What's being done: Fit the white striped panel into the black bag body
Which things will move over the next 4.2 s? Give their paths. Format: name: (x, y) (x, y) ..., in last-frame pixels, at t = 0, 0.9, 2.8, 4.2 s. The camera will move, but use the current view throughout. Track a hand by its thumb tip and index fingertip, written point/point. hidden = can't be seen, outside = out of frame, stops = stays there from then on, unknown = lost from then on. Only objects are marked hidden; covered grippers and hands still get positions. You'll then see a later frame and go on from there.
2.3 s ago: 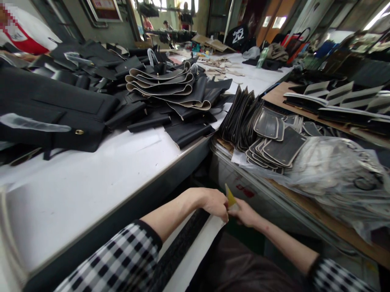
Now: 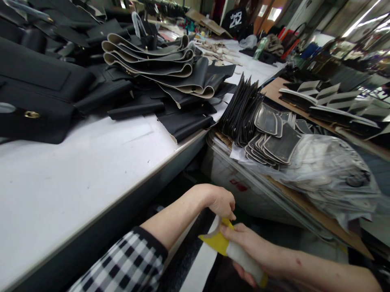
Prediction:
yellow forked scraper tool: (232, 247) (243, 225) (204, 183) (207, 182)
black bag body with white striped bottom: (189, 258) (178, 286) (187, 266) (186, 276)
left hand: (236, 222)/(234, 215) (200, 200)/(196, 194) (200, 201)/(201, 208) (200, 202)/(192, 214)
right hand: (220, 225)/(228, 257) (237, 217)/(224, 216) (201, 183)/(204, 195) (185, 190)/(197, 184)

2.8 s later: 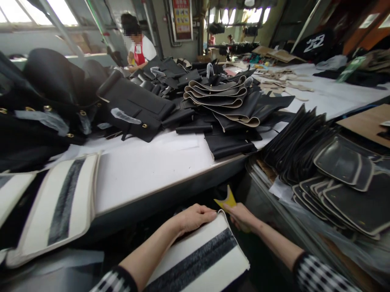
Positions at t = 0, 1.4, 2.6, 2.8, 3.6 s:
yellow forked scraper tool: (229, 204) (231, 204) (235, 228) (236, 230) (239, 224)
black bag body with white striped bottom: (194, 263) (191, 269) (180, 281) (184, 279) (187, 271)
left hand: (219, 215)/(219, 225) (219, 217)/(210, 224) (216, 213)/(216, 225) (217, 221)/(223, 218) (221, 218)/(224, 213)
right hand: (225, 203)/(226, 216) (210, 201)/(222, 202) (218, 211)/(228, 220) (220, 212)/(230, 222) (237, 210)/(226, 205)

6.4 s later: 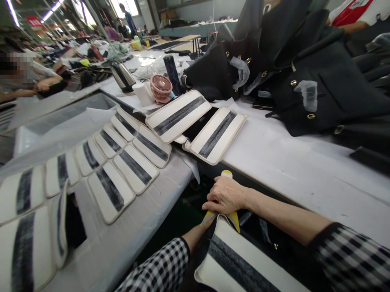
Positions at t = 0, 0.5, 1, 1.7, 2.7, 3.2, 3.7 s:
yellow forked scraper tool: (223, 203) (223, 203) (224, 204) (227, 206) (235, 220) (243, 236) (254, 224)
black bag body with white striped bottom: hidden hidden hidden (254, 282) outside outside outside
right hand: (203, 208)/(216, 205) (204, 213)/(218, 206) (204, 211)/(217, 207) (204, 209)/(218, 207) (209, 211)/(223, 220) (220, 222)/(225, 223) (256, 204)/(233, 200)

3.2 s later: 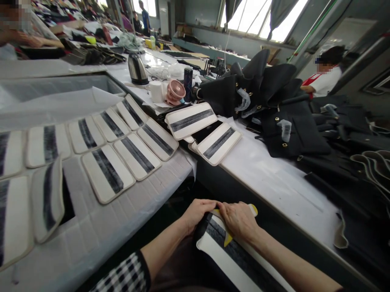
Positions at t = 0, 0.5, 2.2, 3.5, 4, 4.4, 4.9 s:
yellow forked scraper tool: (235, 219) (246, 208) (284, 239) (195, 261) (197, 259) (195, 259) (196, 265)
black bag body with white striped bottom: (244, 261) (248, 261) hidden hidden hidden hidden (270, 273)
right hand: (219, 207)/(220, 211) (250, 192)/(230, 192) (270, 242)/(269, 222) (194, 241)/(183, 243) (201, 241)/(185, 239) (201, 240)/(184, 237) (200, 238)/(183, 245)

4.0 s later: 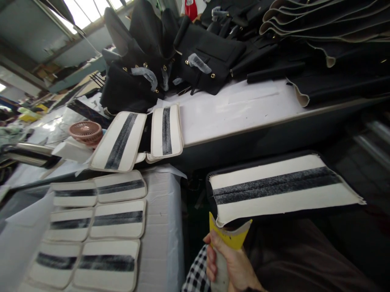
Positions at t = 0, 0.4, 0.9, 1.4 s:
yellow forked scraper tool: (225, 247) (226, 248) (231, 250) (234, 244)

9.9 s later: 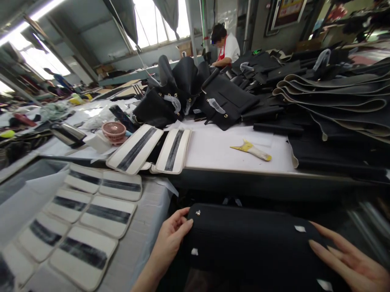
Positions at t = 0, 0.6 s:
black base panel with metal feet: (250, 247) (246, 236)
left hand: (193, 218)/(193, 210) (196, 208)/(194, 202)
right hand: (308, 236)/(306, 220) (293, 222)/(293, 215)

